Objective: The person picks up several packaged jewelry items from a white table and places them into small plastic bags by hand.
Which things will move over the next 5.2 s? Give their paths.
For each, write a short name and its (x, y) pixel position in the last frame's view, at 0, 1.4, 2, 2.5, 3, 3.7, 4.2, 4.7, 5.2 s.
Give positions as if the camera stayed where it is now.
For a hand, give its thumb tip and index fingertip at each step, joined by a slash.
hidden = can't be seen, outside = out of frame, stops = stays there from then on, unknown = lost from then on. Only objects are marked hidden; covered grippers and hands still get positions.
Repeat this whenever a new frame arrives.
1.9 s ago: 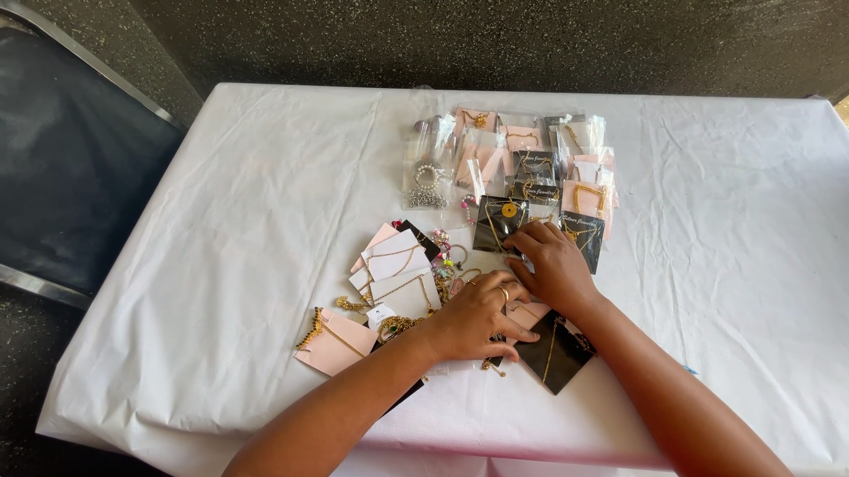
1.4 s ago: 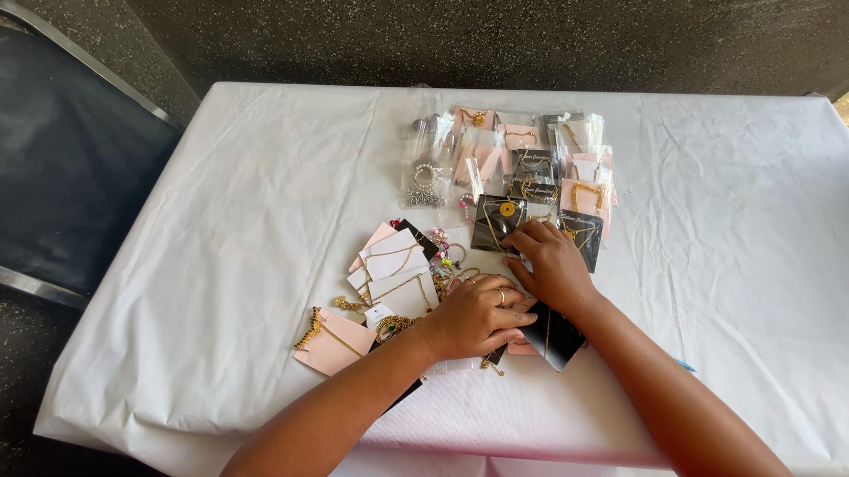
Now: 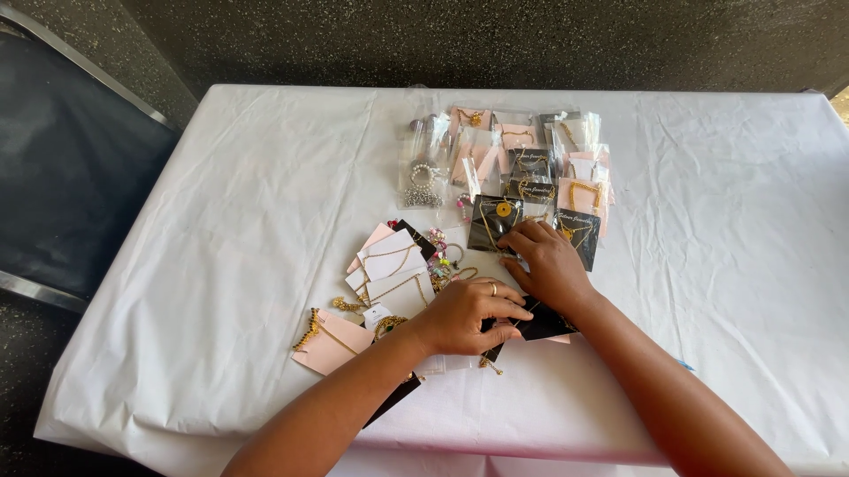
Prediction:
black necklace card with crown-shaped pendant: (490, 344) (473, 311) (473, 311) (473, 311) (473, 311) (473, 311) (486, 312) (500, 251) (527, 268)
small clear plastic bag: (454, 363) (439, 352) (487, 298) (497, 286) (500, 274) (480, 251) (469, 247) (465, 238) (484, 249)
pink card with thin gold chain: (557, 338) hidden (506, 309) stops
left hand: (516, 330)/(529, 321) (466, 244)/(480, 252) (462, 252)/(490, 274) (498, 268)/(497, 269) (497, 270)/(494, 266) (459, 235)/(473, 236) (452, 233)/(468, 238) (451, 230)/(471, 239) (476, 246)/(490, 259)
right hand: (505, 259)/(504, 245) (462, 355)/(460, 356) (508, 249)/(511, 274) (511, 253)/(513, 263) (514, 254)/(533, 263) (471, 288)/(474, 261) (479, 286)/(472, 264) (531, 232)/(525, 226) (514, 253)/(501, 246)

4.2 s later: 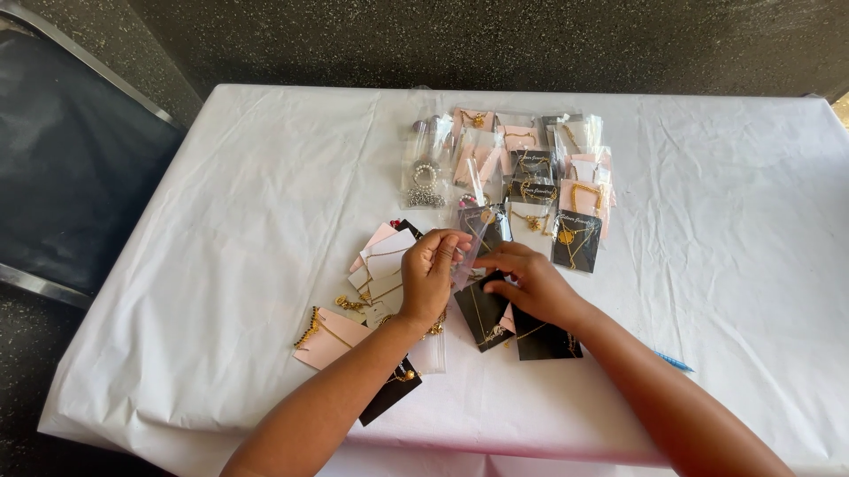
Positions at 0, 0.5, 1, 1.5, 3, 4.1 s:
black necklace card with crown-shaped pendant: (486, 311) (500, 251) (527, 268) (514, 235) (476, 263) (528, 224)
left hand: (453, 234)/(469, 239) (452, 231)/(471, 240) (476, 247)/(490, 260) (457, 234)/(477, 226) (453, 233)/(469, 242) (477, 247)/(490, 259)
right hand: (479, 287)/(473, 264) (531, 233)/(525, 228) (514, 254)/(502, 247) (528, 240)/(518, 225) (508, 257)/(507, 257) (551, 219)/(554, 223)

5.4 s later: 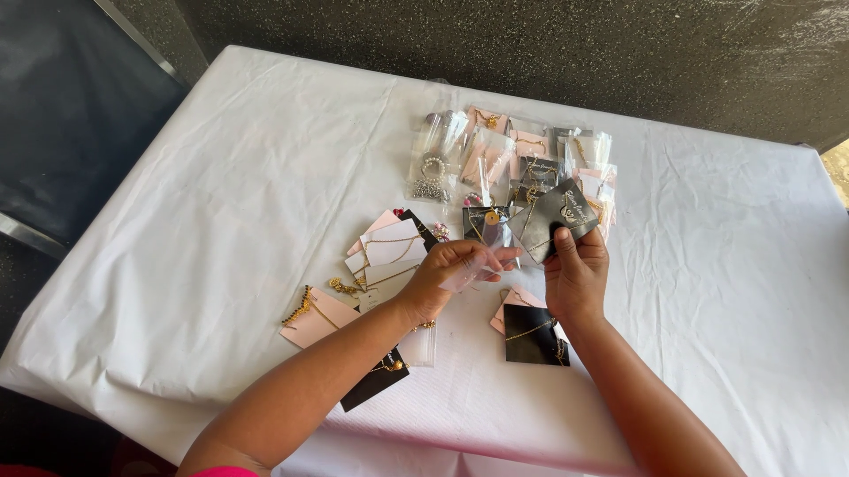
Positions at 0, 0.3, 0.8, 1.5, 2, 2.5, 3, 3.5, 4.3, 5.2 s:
black necklace card with crown-shaped pendant: (557, 220) (552, 221) (525, 234) (520, 235) (544, 213) (557, 205) (546, 209) (539, 215) (531, 223) (516, 240)
small clear plastic bag: (478, 262) (492, 245) (502, 248) (504, 251) (496, 245) (497, 245) (495, 243) (505, 242) stops
left hand: (488, 252)/(497, 271) (484, 246)/(493, 261) (483, 252)/(495, 261) (483, 251)/(496, 252) (473, 239)/(485, 237) (477, 245)/(487, 241) (471, 243)/(476, 238) (483, 252)/(482, 246) (489, 255)/(497, 247) (477, 250)/(489, 245)
right hand: (560, 224)/(565, 219) (551, 224)/(560, 222) (530, 244)/(557, 213) (545, 240)/(528, 237) (563, 226)/(549, 231) (572, 226)/(564, 227) (560, 225)/(552, 223) (554, 227)/(546, 222) (549, 230)/(544, 226) (543, 235)/(542, 227)

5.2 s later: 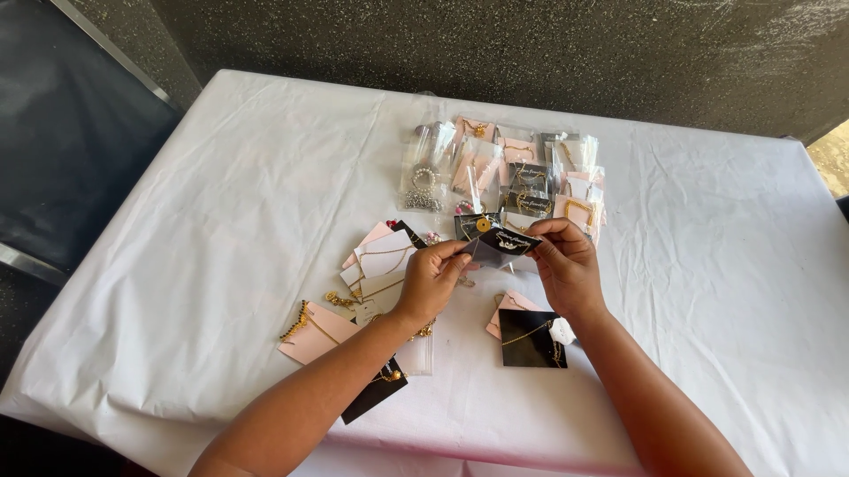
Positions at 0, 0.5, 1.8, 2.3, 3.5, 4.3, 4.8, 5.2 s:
black necklace card with crown-shaped pendant: (505, 245) (507, 256) (466, 264) (484, 266) (561, 215) (587, 239) (539, 248) (518, 246)
small clear plastic bag: (500, 252) (505, 261) (455, 269) (480, 270) (560, 213) (588, 237) (541, 245) (517, 242)
bagged black card with round gold pendant: (476, 227) (476, 227) (476, 227) (476, 227) (476, 227) (466, 226) (463, 216) (461, 214)
left hand: (468, 257)/(480, 252) (463, 251)/(483, 246) (467, 256)/(478, 245) (476, 266)/(487, 257) (472, 270)/(486, 248) (485, 290)/(477, 260) stops
right hand: (532, 239)/(531, 231) (531, 263)/(534, 250) (535, 270)/(517, 259) (537, 249)/(517, 238) (604, 203)/(593, 194) (615, 217)/(592, 217) (552, 230)/(542, 221) (532, 251)/(523, 212)

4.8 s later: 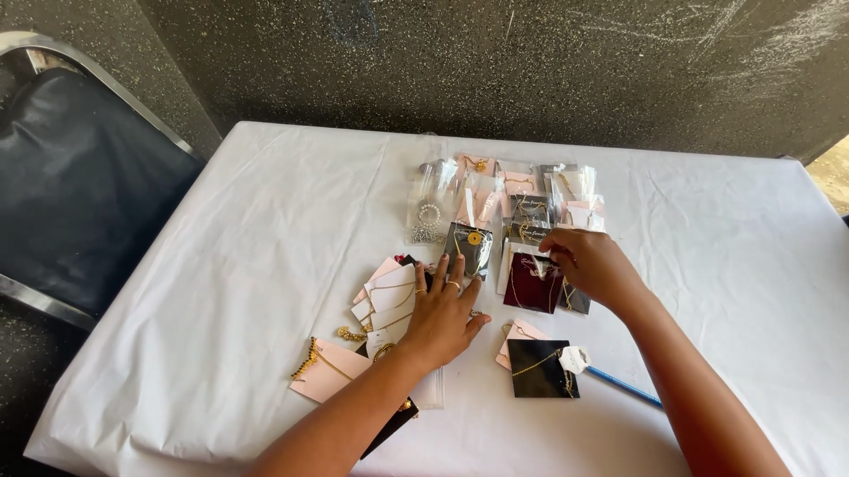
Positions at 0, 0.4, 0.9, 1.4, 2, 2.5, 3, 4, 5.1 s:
black necklace card with crown-shaped pendant: (533, 282) (514, 281) (490, 275) stops
black necklace card with white tag: (543, 368) (543, 368) (543, 368) (543, 368) (543, 368) (543, 368) (535, 370) (504, 327) (512, 321)
small clear plastic bag: (533, 281) (512, 278) (487, 272) stops
bagged black card with round gold pendant: (467, 249) (465, 248) (465, 247) (477, 224) stops
left hand: (487, 315)/(477, 283) (489, 320)/(479, 282) (485, 325)/(478, 282) (487, 325)/(481, 286) (483, 323)/(474, 274) (484, 317)/(480, 289) (481, 306)/(485, 287) (485, 302)/(489, 320) (492, 292)/(491, 304)
right hand: (554, 259)/(544, 250) (537, 280)/(526, 242) (477, 261)/(470, 218) (490, 233)/(482, 198) (453, 242)/(445, 232) (538, 354)/(532, 325) (560, 397)/(539, 335) (559, 277)/(529, 273) (507, 326)/(499, 293)

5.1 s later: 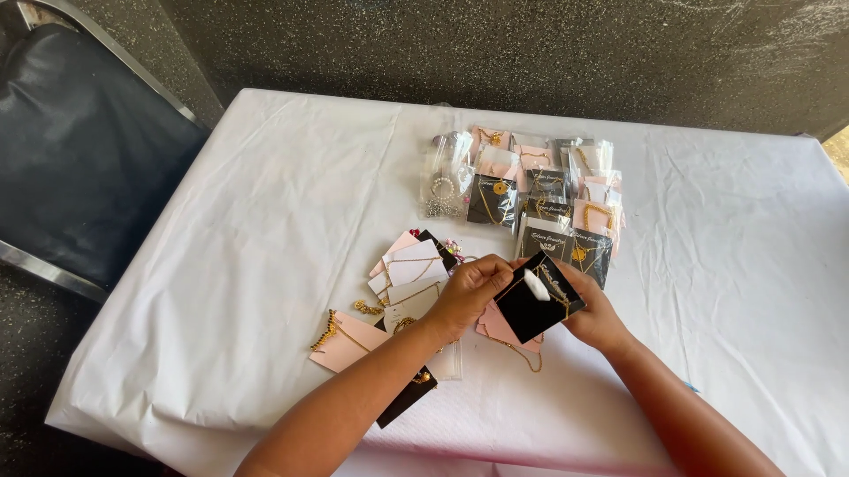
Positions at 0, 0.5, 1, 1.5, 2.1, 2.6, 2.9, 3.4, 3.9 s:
black necklace card with white tag: (537, 298) (534, 273) (549, 252) (517, 258) (538, 280) (540, 271) (533, 277) stops
left hand: (516, 269)/(516, 281) (502, 263)/(506, 265) (514, 277)/(517, 253) (494, 267)/(503, 274) (504, 274)/(505, 223) (497, 319)/(506, 308) (439, 370)/(431, 354) (428, 361)/(442, 368) (450, 375)/(435, 346)
right hand: (531, 303)/(522, 270) (584, 275)/(541, 268) (562, 269)/(560, 263) (552, 277)/(549, 261) (536, 284)/(538, 292) (543, 278)/(546, 288) (537, 277)/(540, 289) (544, 280)/(537, 269) (540, 284)/(532, 271)

